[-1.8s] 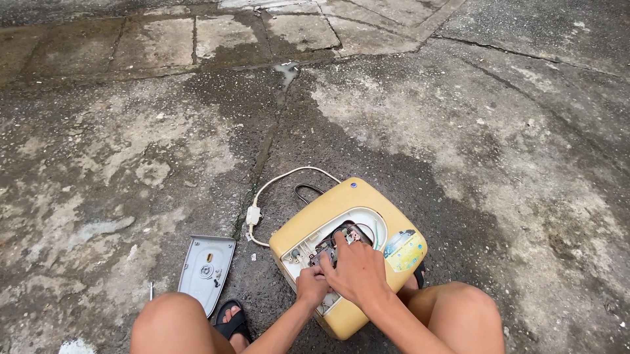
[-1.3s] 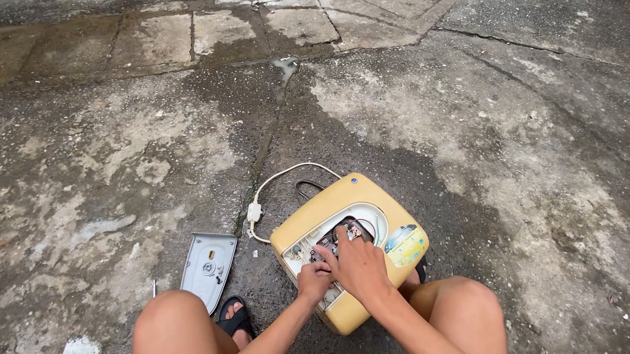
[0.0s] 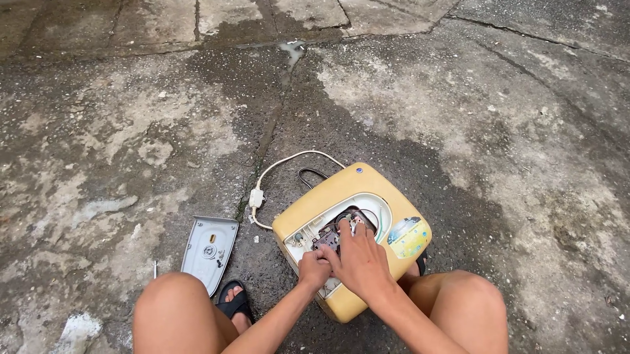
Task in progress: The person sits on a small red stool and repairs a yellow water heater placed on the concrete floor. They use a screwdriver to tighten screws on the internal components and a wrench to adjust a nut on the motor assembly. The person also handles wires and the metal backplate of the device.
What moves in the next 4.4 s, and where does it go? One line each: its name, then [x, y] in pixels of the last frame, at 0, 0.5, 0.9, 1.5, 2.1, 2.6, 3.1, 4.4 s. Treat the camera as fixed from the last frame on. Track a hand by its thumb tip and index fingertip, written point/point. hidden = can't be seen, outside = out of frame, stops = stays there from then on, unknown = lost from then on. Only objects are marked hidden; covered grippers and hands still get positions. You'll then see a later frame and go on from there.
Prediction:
left hand: [326, 264]/[333, 266] [339, 262]/[336, 261] [338, 260]/[334, 262] [340, 267]/[338, 260] [337, 267]/[336, 259] [336, 267]/[336, 260] [340, 268]/[338, 260] [304, 258]/[310, 240]
right hand: [322, 246]/[342, 232] [331, 238]/[353, 236] [330, 248]/[347, 223] [334, 238]/[349, 239] [337, 255]/[334, 236] [336, 252]/[337, 239] [328, 239]/[350, 246] [330, 249]/[337, 233]

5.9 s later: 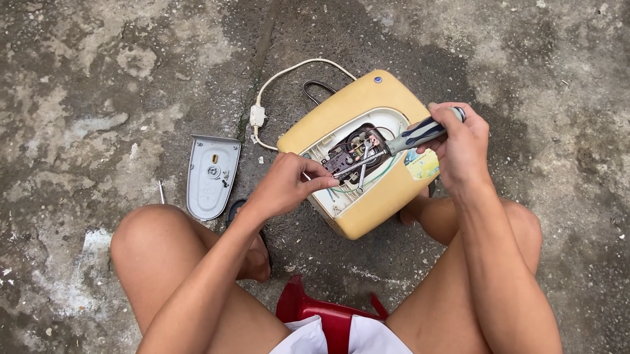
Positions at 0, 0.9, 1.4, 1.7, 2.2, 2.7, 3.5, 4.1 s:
grey and dark blue screwdriver: [402, 144] [416, 133] [414, 135] [414, 135] [378, 138] [365, 138] [320, 139] [314, 145]
left hand: [336, 184]/[335, 180] [178, 158]/[156, 144] [175, 158]/[154, 145] [172, 143]/[144, 131] [261, 156]/[286, 141] [275, 143]/[295, 128] [291, 160]/[296, 153] [303, 165]/[305, 157]
right hand: [432, 107]/[431, 110] [452, 107]/[453, 114] [452, 106]/[450, 114] [451, 106]/[452, 113] [412, 110]/[414, 114] [384, 115]/[389, 118] [312, 139]/[324, 134] [310, 144]/[330, 137]

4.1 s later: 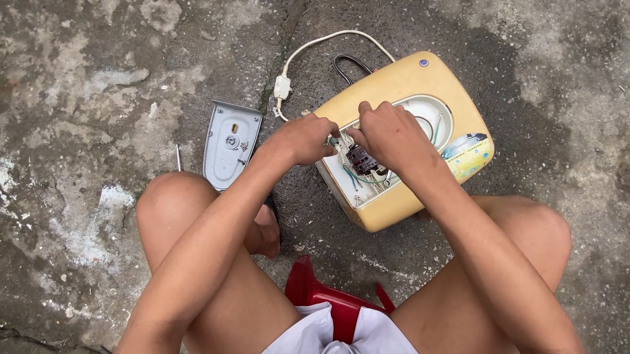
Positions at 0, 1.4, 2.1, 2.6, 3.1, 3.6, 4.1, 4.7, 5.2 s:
left hand: [336, 151]/[338, 142] [361, 140]/[365, 149] [354, 139]/[362, 151] [356, 139]/[363, 150] [355, 141]/[362, 151] [355, 143]/[363, 152] [354, 144]/[362, 153] [352, 147]/[361, 155] [349, 150]/[358, 155]
right hand: [348, 130]/[371, 124] [362, 142]/[360, 109] [348, 117]/[366, 117] [358, 133]/[366, 102] [344, 109]/[376, 104] [358, 122]/[371, 101] [357, 129]/[367, 114] [367, 151]/[356, 115] [361, 121]/[370, 107]

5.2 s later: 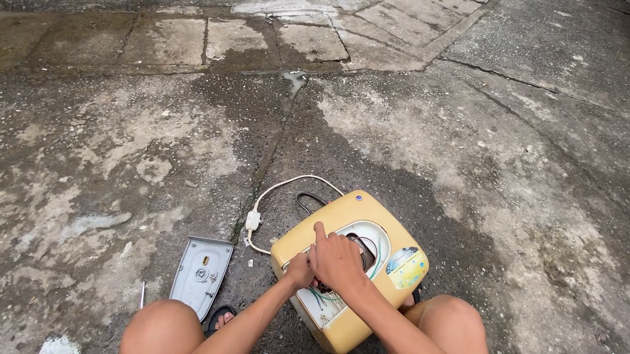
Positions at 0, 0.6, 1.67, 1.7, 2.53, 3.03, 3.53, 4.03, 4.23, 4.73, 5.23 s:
grey and dark blue screwdriver: hidden hidden hidden hidden [322, 246] [309, 252] [301, 240] [316, 254] [322, 246] [327, 247] [331, 245]
left hand: [311, 271]/[319, 274] [316, 268]/[319, 272] [317, 269]/[319, 273] [317, 269]/[319, 273] [317, 270]/[319, 272] [330, 249]/[331, 256] [323, 250]/[316, 238] [318, 268]/[319, 272] [317, 267]/[319, 272] [320, 266]/[322, 264] [320, 266]/[319, 269]
right hand: [315, 246]/[320, 235] [316, 250]/[320, 232] [307, 245]/[322, 242] [310, 246]/[321, 241] [321, 268]/[321, 241] [313, 268]/[321, 244] [281, 250]/[300, 230] [319, 238]/[329, 231] [314, 250]/[327, 240] [313, 250]/[332, 236] [314, 239]/[334, 225]

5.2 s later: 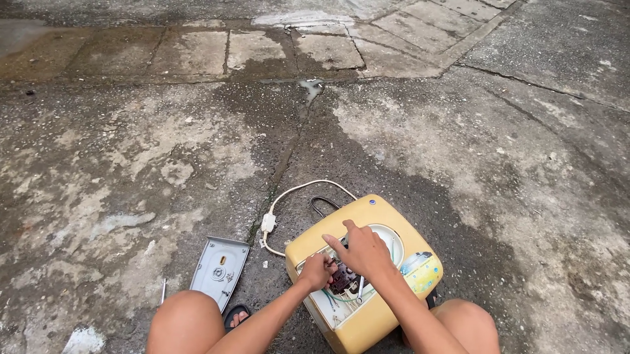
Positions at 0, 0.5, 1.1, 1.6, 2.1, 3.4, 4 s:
grey and dark blue screwdriver: [343, 245] [341, 246] [332, 250] [352, 293] [350, 266] [411, 234] [392, 225]
left hand: [332, 266]/[330, 269] [335, 270]/[336, 272] [328, 270]/[332, 276] [327, 277]/[337, 275] [315, 255]/[332, 251] [311, 270]/[315, 270] [301, 241]/[305, 239]
right hand: [325, 237]/[346, 224] [333, 244]/[341, 225] [325, 242]/[338, 228] [346, 303]/[353, 287] [345, 271]/[350, 257] [410, 218]/[403, 210] [389, 212]/[385, 208]

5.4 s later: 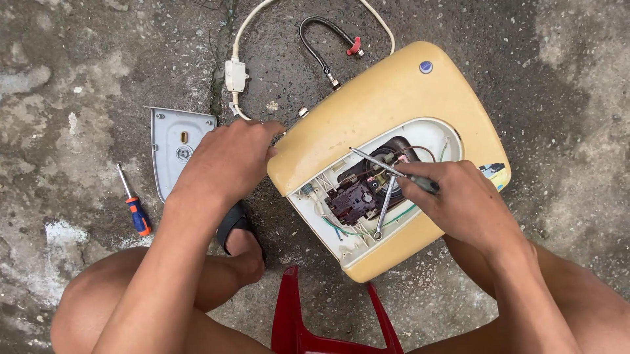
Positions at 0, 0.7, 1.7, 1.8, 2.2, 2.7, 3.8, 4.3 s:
grey and dark blue screwdriver: [406, 176] [402, 195] [399, 208] [396, 206] [386, 202] [382, 206] [432, 233] [509, 263]
left hand: [270, 153]/[277, 144] [308, 164]/[305, 148] [309, 164]/[302, 149] [310, 164]/[301, 152] [314, 164]/[303, 156] [318, 168]/[308, 152] [334, 231]/[347, 200] [269, 193]/[270, 187]
right hand: [408, 184]/[397, 170] [381, 192]/[383, 192] [378, 193]/[379, 205] [377, 194]/[379, 206] [382, 191]/[386, 203] [379, 201]/[388, 209] [410, 232]/[397, 235] [481, 258]/[460, 245]

